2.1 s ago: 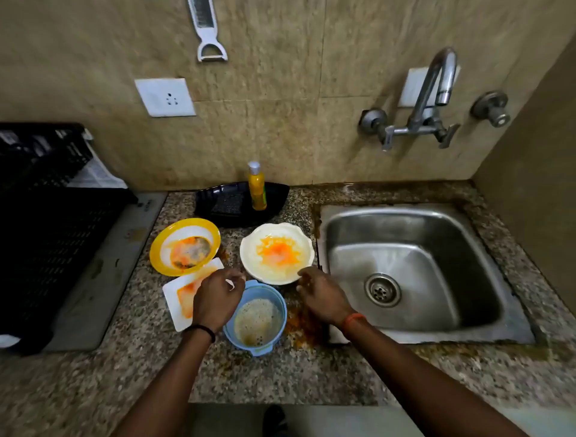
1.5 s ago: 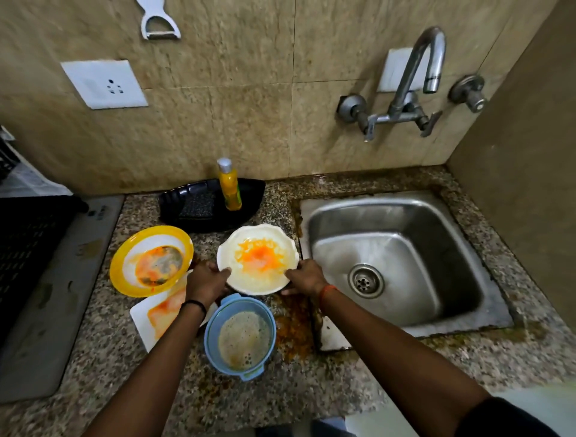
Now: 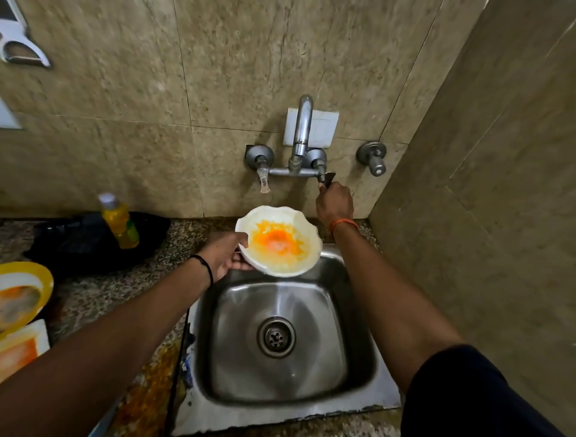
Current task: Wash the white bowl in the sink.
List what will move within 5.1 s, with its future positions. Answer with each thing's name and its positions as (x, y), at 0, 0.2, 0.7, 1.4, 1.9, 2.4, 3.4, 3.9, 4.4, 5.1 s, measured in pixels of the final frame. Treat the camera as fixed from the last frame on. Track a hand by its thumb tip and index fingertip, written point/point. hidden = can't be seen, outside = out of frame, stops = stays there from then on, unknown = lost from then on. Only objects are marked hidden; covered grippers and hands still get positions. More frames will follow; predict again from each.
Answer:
white scalloped bowl: (279, 241) (282, 241) (281, 241) (271, 247) (285, 251) (276, 244) (280, 250) (278, 257) (267, 255) (271, 245)
left hand: (248, 246)/(253, 239) (251, 247)/(254, 240) (251, 254)/(255, 248) (243, 259)/(246, 248) (253, 264)/(257, 255) (246, 254)/(251, 246) (250, 260)/(254, 252) (250, 265)/(253, 257) (237, 250)/(242, 254) (301, 255)/(304, 230)
right hand: (323, 183)/(329, 192) (324, 184)/(327, 192) (259, 260)/(261, 245) (268, 287)/(277, 263) (261, 280)/(255, 270) (322, 194)/(330, 196) (277, 306)/(280, 264) (300, 295)/(293, 258) (292, 271)/(292, 261) (302, 240)/(290, 233)

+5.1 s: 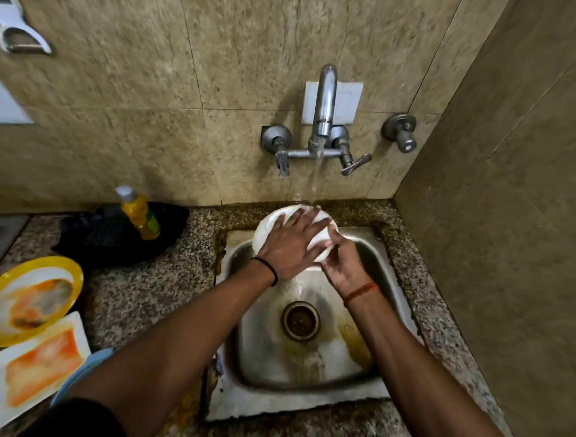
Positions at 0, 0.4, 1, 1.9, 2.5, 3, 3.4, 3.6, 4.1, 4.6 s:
white scalloped bowl: (293, 232) (313, 235) (314, 223) (307, 225) (294, 233) (310, 231) (309, 232) (302, 239) (301, 233) (309, 234)
left hand: (326, 242)/(328, 215) (304, 220)/(280, 211) (314, 251)/(289, 206) (280, 243)/(282, 221) (276, 261)/(281, 249) (291, 260)/(295, 254) (287, 260)/(294, 256) (281, 264)/(286, 257) (282, 255)/(287, 250) (271, 222)/(288, 236)
right hand: (326, 225)/(313, 219) (337, 223)/(320, 224) (328, 217)/(318, 218) (317, 221)/(306, 230) (284, 279)/(283, 255) (311, 252)/(320, 227) (284, 255)/(281, 228) (311, 250)/(304, 225) (283, 273)/(293, 248) (279, 247)/(292, 225)

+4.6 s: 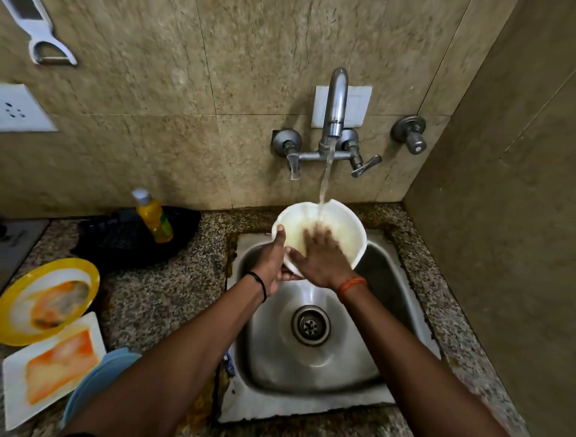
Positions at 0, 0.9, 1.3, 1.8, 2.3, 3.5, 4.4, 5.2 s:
white scalloped bowl: (320, 236) (314, 238) (310, 244) (324, 243) (315, 241) (333, 240) (307, 230) (323, 213)
left hand: (282, 224)/(298, 239) (280, 230)/(298, 242) (276, 231)/(293, 243) (283, 233)/(306, 248) (288, 233)/(283, 236) (330, 257)/(329, 234) (297, 212)/(302, 209) (309, 183)/(325, 203)
right hand: (289, 249)/(302, 227) (323, 237)/(326, 227) (319, 223)/(307, 221) (285, 242)/(281, 251) (339, 248)/(341, 245) (348, 210)/(334, 221) (340, 212)/(321, 218) (319, 222)/(320, 206)

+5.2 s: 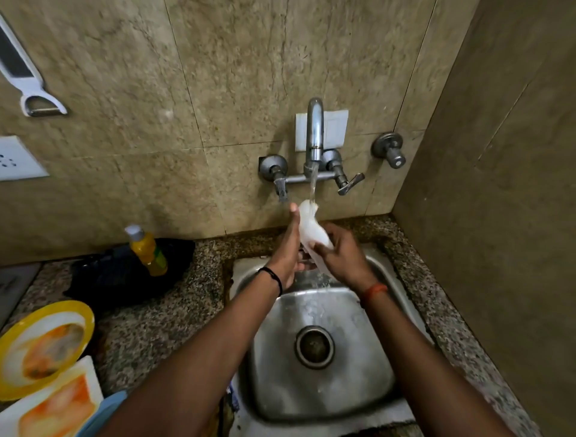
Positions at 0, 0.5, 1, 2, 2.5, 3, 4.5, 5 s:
white scalloped bowl: (313, 233) (321, 234) (312, 244) (319, 248) (317, 252) (321, 257) (312, 263) (310, 251)
left hand: (297, 207)/(315, 223) (301, 245)/(307, 246) (288, 264)/(294, 251) (294, 266)/(301, 259) (291, 253)/(293, 246) (315, 234)/(316, 230) (305, 238)/(305, 234) (285, 230)/(290, 221)
right hand: (310, 243)/(310, 227) (306, 247)/(301, 244) (299, 243)/(290, 233) (304, 256)/(296, 268) (345, 190)/(353, 188) (338, 186)/(338, 190) (345, 188)/(349, 185) (351, 223)/(336, 241)

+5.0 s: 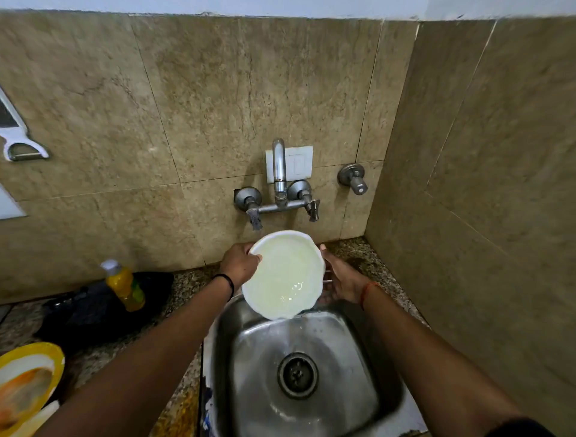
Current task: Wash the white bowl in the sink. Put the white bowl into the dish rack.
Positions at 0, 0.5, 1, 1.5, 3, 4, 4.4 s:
white scalloped bowl: (284, 274) (287, 275) (265, 282) (160, 286) outside outside outside
left hand: (259, 255)/(264, 247) (258, 281)/(259, 278) (243, 300)/(249, 296) (114, 297)/(123, 295) outside outside outside
right hand: (319, 246)/(308, 263) (315, 284)/(308, 273) (306, 275)/(280, 246) (205, 275)/(188, 253) outside outside outside

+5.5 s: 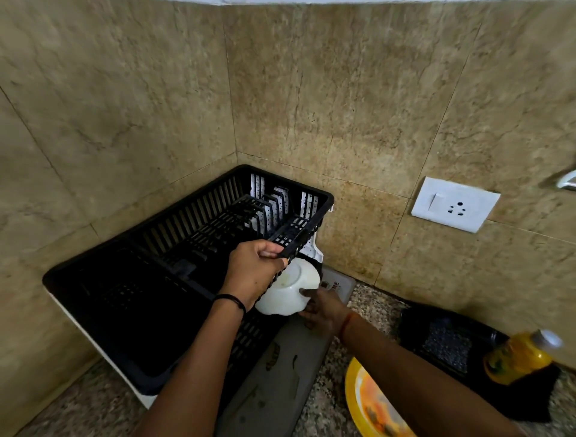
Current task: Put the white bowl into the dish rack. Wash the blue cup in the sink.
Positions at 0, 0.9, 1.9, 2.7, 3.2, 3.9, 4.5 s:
left hand: (285, 260)/(283, 250) (288, 265)/(287, 256) outside outside outside outside outside
right hand: (299, 292)/(300, 289) (314, 297)/(311, 291) outside outside outside outside outside

